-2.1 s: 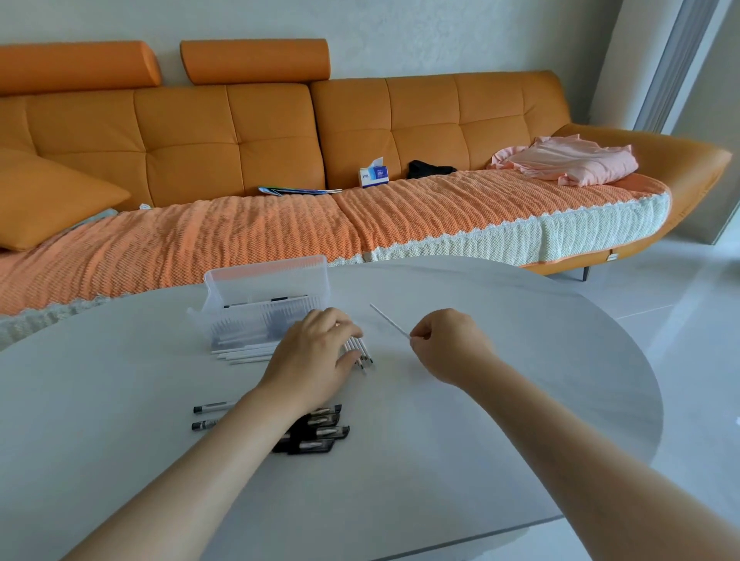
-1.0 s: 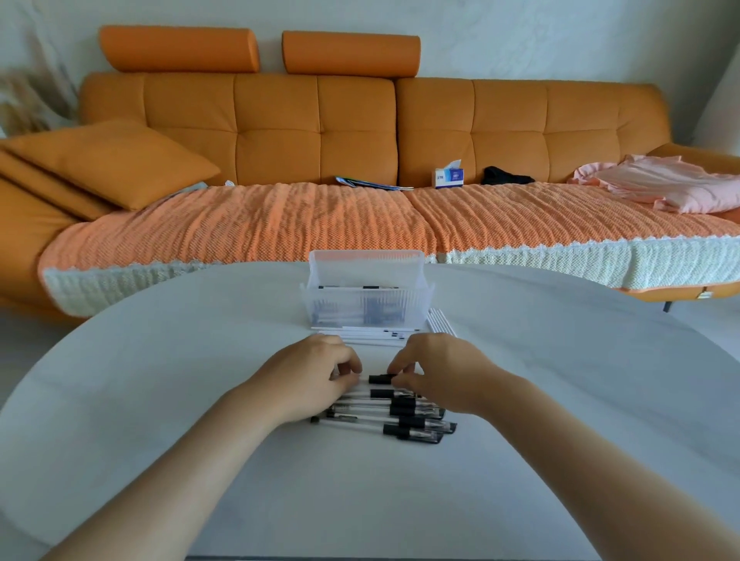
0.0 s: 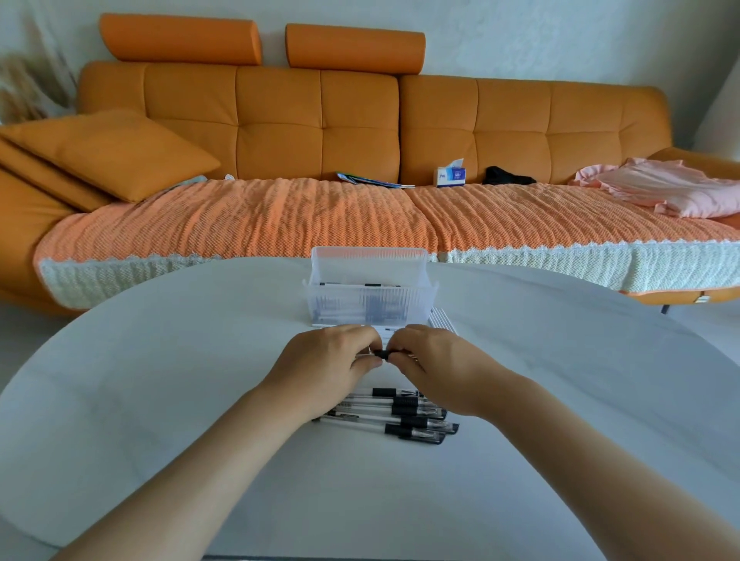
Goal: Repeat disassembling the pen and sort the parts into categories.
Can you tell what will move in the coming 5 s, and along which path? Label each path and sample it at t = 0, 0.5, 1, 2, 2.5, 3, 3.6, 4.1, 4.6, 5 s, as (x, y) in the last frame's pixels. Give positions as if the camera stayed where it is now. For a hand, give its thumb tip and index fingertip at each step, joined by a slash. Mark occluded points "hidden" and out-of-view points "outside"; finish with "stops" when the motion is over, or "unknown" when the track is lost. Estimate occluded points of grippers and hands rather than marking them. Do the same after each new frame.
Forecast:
clear pen with black grip: (370, 353) (368, 351) (331, 344) (360, 352) (369, 355) (370, 357) (367, 361) (357, 356) (302, 322) (347, 348)
pen cap with black clip: (411, 355) (416, 356) (420, 356) (410, 370) stops
silver pen tip cone: hidden hidden (372, 344) (395, 356) (397, 358) (403, 359) (401, 363) (403, 359) hidden hidden
white ink refill: hidden hidden hidden hidden hidden hidden hidden (393, 359) (381, 343) (391, 353)
left hand: (383, 357)/(378, 350) (379, 357)/(376, 355) (348, 344)/(344, 342) (383, 356)/(371, 352) (382, 357)/(372, 359) (388, 353)/(377, 359) (381, 355)/(369, 371) (380, 357)/(373, 354) (321, 323)/(316, 320) (366, 349)/(365, 346)
right hand: (393, 351)/(390, 361) (386, 350)/(400, 364) (416, 354)/(401, 353) (399, 351)/(396, 361) (398, 352)/(392, 361) (390, 366)/(390, 352) (396, 367)/(402, 362) (400, 360)/(406, 360) (424, 345)/(426, 350) (406, 356)/(411, 350)

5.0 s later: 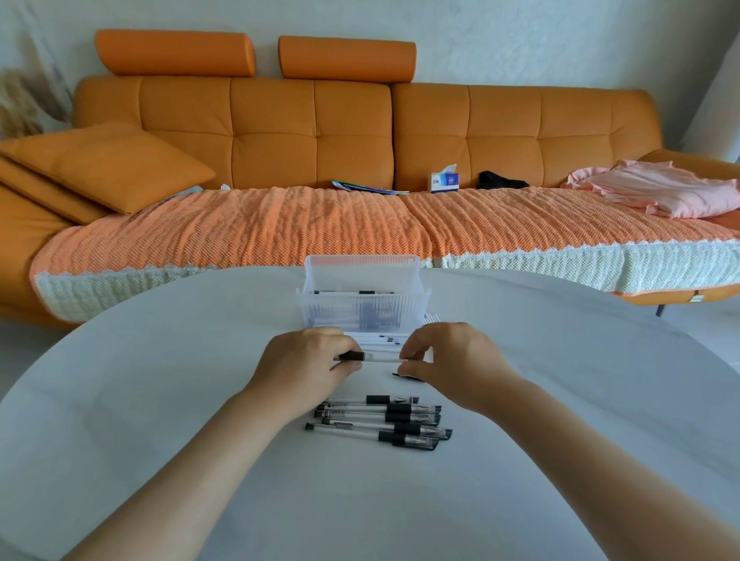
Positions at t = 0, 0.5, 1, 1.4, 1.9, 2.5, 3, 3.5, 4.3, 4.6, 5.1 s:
clear pen with black grip: (338, 357) (350, 359) (386, 345) (382, 348) (382, 348) (370, 341) (356, 352) (329, 353) (328, 339) (329, 340) (334, 356)
white ink refill: (384, 360) (391, 364) (469, 329) (457, 342) stops
white ink refill: hidden hidden (413, 345) (408, 349) (409, 349) (399, 343) (384, 351) (385, 356) (382, 333) (381, 335) (397, 351)
left hand: (359, 357)/(358, 354) (368, 364)/(373, 359) (390, 345)/(408, 336) (378, 348)/(397, 344) (391, 349)/(399, 344) (385, 342)/(388, 335) (375, 351)/(376, 347) (367, 357)/(357, 359) (351, 332)/(349, 335) (347, 333)/(348, 339) (369, 350)/(366, 352)
right hand: (399, 363)/(403, 357) (401, 361)/(403, 362) (503, 344)/(501, 352) (472, 344)/(477, 357) (470, 351)/(463, 352) (470, 357)/(460, 341) (382, 352)/(383, 355) (391, 357)/(379, 351) (428, 336)/(411, 350) (424, 337)/(407, 348) (407, 355)/(399, 336)

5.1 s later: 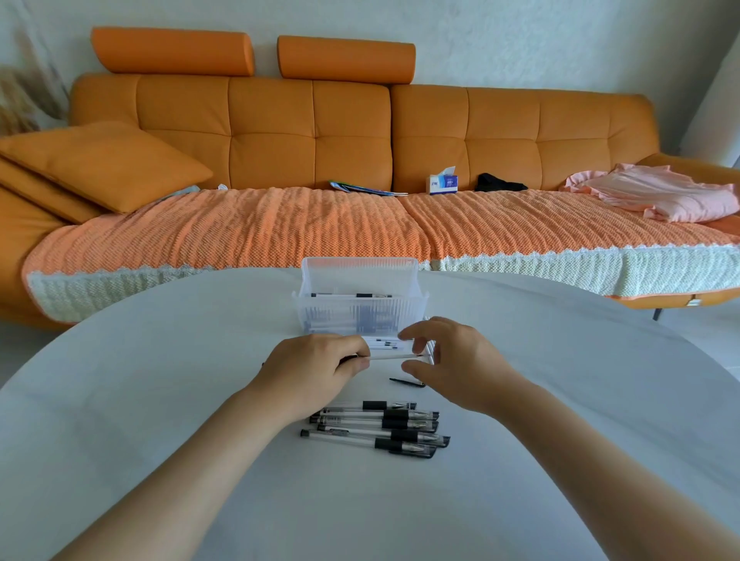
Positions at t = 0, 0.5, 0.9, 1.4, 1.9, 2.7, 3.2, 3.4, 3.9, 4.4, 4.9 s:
clear pen with black grip: (330, 361) (345, 365) (336, 366) (329, 354) (320, 363) (366, 367) (367, 363) (360, 363) (330, 361) (331, 363) (354, 371)
silver pen tip cone: hidden hidden hidden hidden hidden (473, 370) (443, 364) (430, 361) (397, 354) (396, 362) (391, 371)
white ink refill: (394, 356) (386, 362) (389, 365) (383, 356) (366, 363) (413, 365) (414, 363) (408, 361) (374, 357) (377, 361) hidden
left hand: (366, 355)/(363, 357) (382, 362)/(376, 362) (385, 365)/(382, 363) (377, 354)/(376, 361) (367, 361)/(364, 362) (416, 365)/(413, 364) (416, 363)/(414, 361) (409, 360)/(407, 359) (375, 356)/(373, 356) (380, 362)/(377, 361) (386, 371)/(385, 371)
right hand: (405, 360)/(397, 341) (394, 367)/(387, 357) (398, 365)/(398, 370) (402, 356)/(402, 375) (405, 359)/(402, 359) (480, 357)/(471, 354) (480, 361)/(468, 357) (451, 357)/(445, 352) (408, 358)/(394, 355) (394, 367)/(391, 358) (390, 375)/(392, 364)

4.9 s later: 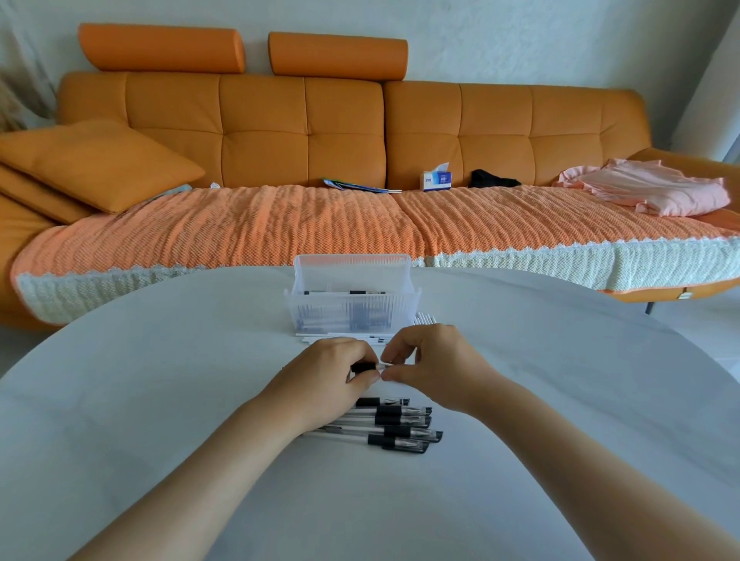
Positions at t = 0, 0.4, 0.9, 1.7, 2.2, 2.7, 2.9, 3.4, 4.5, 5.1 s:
clear pen with black grip: (347, 368) (344, 366) (347, 364) (358, 351) (363, 345) (338, 352) (338, 354) (339, 353) (336, 355) (353, 354)
pen cap with black clip: (402, 378) (402, 378) (402, 378) (402, 378) (402, 378) (402, 378) (402, 378) (402, 378) (401, 361) (396, 352)
silver pen tip cone: (384, 367) (382, 367) (385, 366) (396, 347) (397, 341) (375, 348) (376, 348) (378, 347) (373, 353) hidden
left hand: (378, 367)/(377, 368) (376, 372)/(370, 365) (379, 370)/(375, 364) (388, 351)/(392, 348) (386, 345)/(393, 339) (361, 348)/(365, 344) (361, 351)/(365, 345) (363, 349)/(368, 344) (360, 353)/(366, 350) (368, 354)/(372, 363)
right hand: (382, 371)/(385, 360) (377, 371)/(377, 367) (385, 367)/(390, 369) (397, 347)/(402, 355) (400, 340)/(401, 351) (399, 358)/(398, 352) (399, 355)/(396, 360) (393, 345)/(392, 346) (399, 362)/(401, 356) (381, 352)/(384, 355)

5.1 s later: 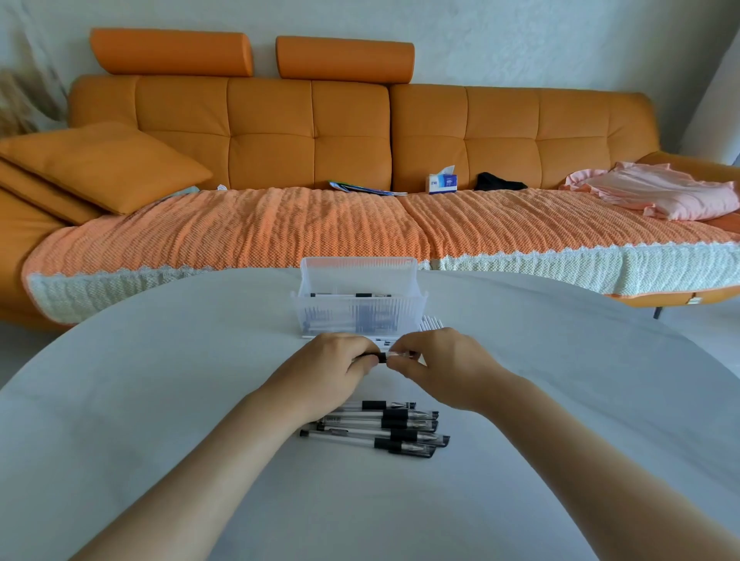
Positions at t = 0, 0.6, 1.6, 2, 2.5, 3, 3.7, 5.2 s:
clear pen with black grip: (360, 357) (352, 348) (349, 296) (355, 295) stops
white ink refill: hidden hidden (443, 350) (443, 350) hidden hidden hidden (486, 357)
left hand: (375, 357)/(379, 366) (370, 353)/(368, 343) (332, 326)/(336, 278) (346, 321)/(351, 282) (374, 329)/(380, 296) (412, 362)/(415, 364) (409, 346)/(410, 335) (483, 354)/(489, 349)
right hand: (388, 355)/(391, 359) (383, 352)/(392, 376) (365, 287)/(369, 299) (379, 272)/(366, 277) (406, 362)/(401, 365) (429, 358)/(418, 355) (411, 336)/(411, 347) (510, 369)/(507, 369)

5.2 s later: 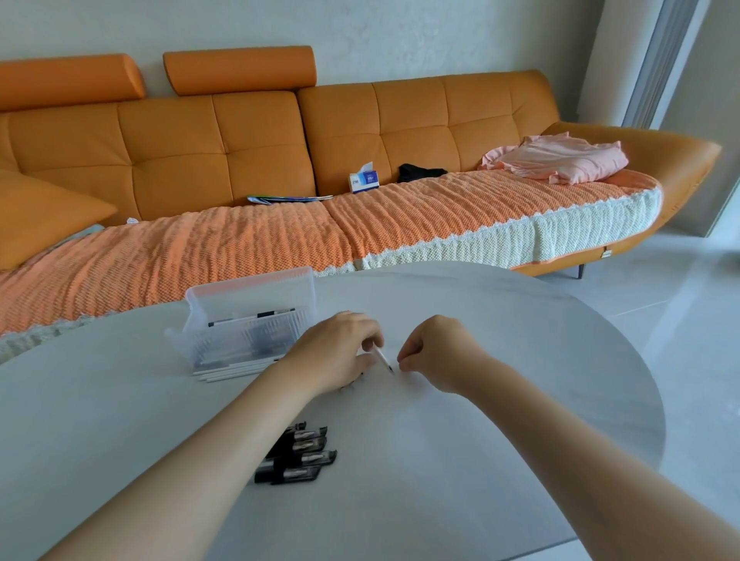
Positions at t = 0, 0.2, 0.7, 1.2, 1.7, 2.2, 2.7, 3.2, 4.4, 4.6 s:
white ink refill: (382, 356) (387, 362) (397, 356) (373, 351) (349, 345) hidden hidden hidden hidden hidden
clear pen with black grip: (280, 431) (280, 431) (280, 431) (280, 431) (280, 431) (277, 425) (277, 399) (276, 391) (250, 393) (254, 391)
pen cap with black clip: (293, 427) (293, 427) (293, 427) (293, 427) (293, 427) (291, 425) (289, 395) hidden (281, 415) (281, 415)
left hand: (376, 354)/(382, 347) (386, 358)/(391, 356) (388, 349)/(393, 354) (388, 351)/(393, 357) (309, 380)/(318, 366) (260, 411)/(267, 407) (252, 402)/(255, 399) (258, 400)/(254, 398) (234, 398)/(240, 396) (246, 404)/(243, 392)
right hand: (405, 363)/(399, 364) (414, 365)/(407, 368) (418, 363)/(413, 367) (411, 353)/(417, 356) (356, 362)/(372, 364) (279, 417)/(279, 418) (279, 392)/(277, 392) (267, 390)/(274, 400) (266, 395)/(267, 392) (268, 388)/(278, 396)

